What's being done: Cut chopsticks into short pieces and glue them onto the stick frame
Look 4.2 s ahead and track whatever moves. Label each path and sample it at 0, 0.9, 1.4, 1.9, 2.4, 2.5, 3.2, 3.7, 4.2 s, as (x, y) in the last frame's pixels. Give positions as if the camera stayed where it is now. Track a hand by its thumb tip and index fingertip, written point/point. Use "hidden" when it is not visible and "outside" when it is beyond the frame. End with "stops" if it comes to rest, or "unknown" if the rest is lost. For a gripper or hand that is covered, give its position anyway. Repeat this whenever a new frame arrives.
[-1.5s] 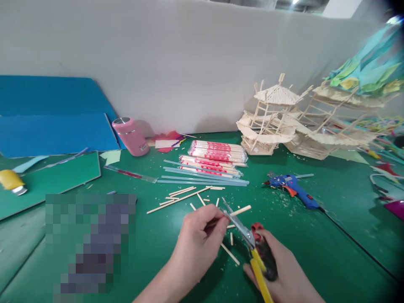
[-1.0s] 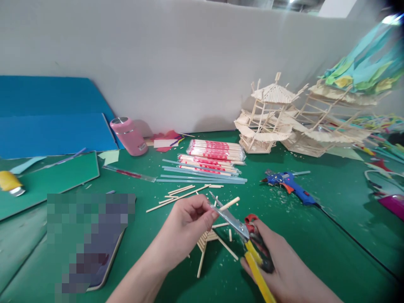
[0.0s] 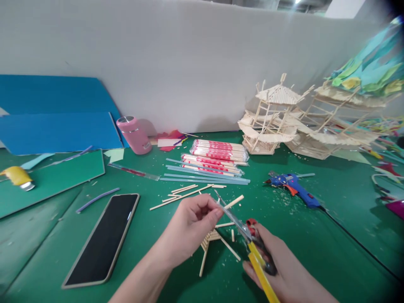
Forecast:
left hand: (225, 211)/(222, 221) (225, 212)/(223, 226) (224, 211)/(223, 223) (223, 212)/(224, 225) (224, 212)/(226, 228) (222, 210)/(227, 220) (222, 209)/(223, 220) (223, 212)/(224, 225) (224, 212)/(222, 226)
right hand: (245, 262)/(244, 244) (245, 267)/(243, 244) (241, 259)/(240, 235) (242, 264)/(239, 242) (240, 265)/(238, 236) (239, 262)/(238, 235) (240, 262)/(238, 236) (241, 263)/(238, 239) (240, 262)/(238, 234)

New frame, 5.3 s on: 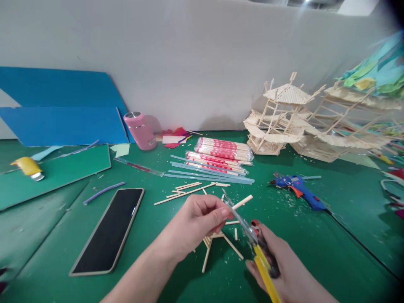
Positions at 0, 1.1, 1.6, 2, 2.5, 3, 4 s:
scissors with red and yellow handles: (257, 242) (287, 218) stops
short chopstick piece: (243, 202) (247, 284) (243, 251) (241, 232) (239, 213) (238, 222) (241, 229)
long chopstick piece: hidden (196, 281) (182, 250) (173, 232) (165, 215) (179, 218) (179, 218)
left hand: (233, 210)/(230, 226) (244, 283)/(246, 298) unknown
right hand: (245, 258)/(244, 230) (250, 271)/(253, 283) unknown

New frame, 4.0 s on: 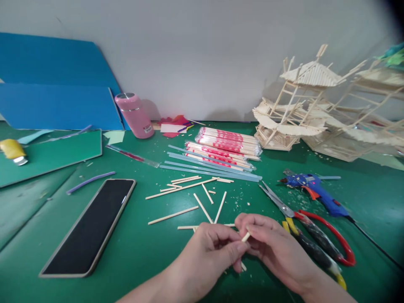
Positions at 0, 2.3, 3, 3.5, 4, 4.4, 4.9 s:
scissors with red and yellow handles: (300, 222) hidden (303, 229) (313, 233) stops
short chopstick piece: (246, 237) (225, 224) (220, 212) (226, 228) (223, 244) (222, 249) (215, 244)
left hand: (253, 243)/(257, 262) (233, 228)/(234, 251) (224, 213)/(227, 226) (232, 222)/(229, 227) (225, 246)/(230, 254) (205, 248)/(212, 248) (206, 246)/(213, 249)

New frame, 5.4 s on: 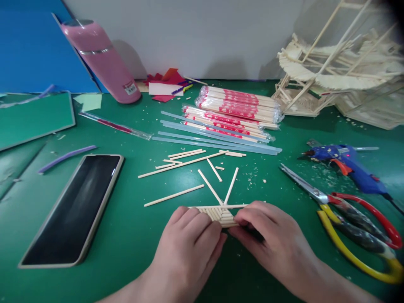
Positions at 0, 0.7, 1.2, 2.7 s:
left hand: (220, 230)/(223, 236) (218, 227)/(225, 233) (218, 230)/(225, 234) (229, 242)/(240, 241)
right hand: (235, 226)/(236, 225) (246, 227)/(240, 230) (244, 228)/(238, 232) (245, 247)/(247, 253)

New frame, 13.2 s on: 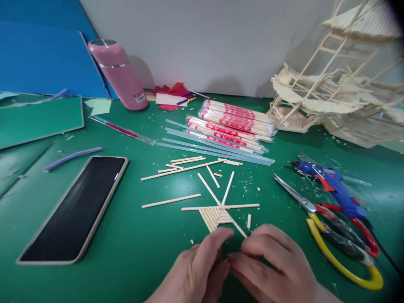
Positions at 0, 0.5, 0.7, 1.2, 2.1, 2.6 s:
left hand: (223, 261)/(235, 231) (213, 248)/(213, 264) (216, 248)/(219, 251) (216, 247)/(218, 249) (217, 250)/(223, 237) (215, 249)/(223, 235)
right hand: (239, 259)/(233, 265) (241, 225)/(235, 229) (237, 226)/(232, 230) (236, 224)/(232, 233) (243, 222)/(239, 227) (239, 222)/(235, 226)

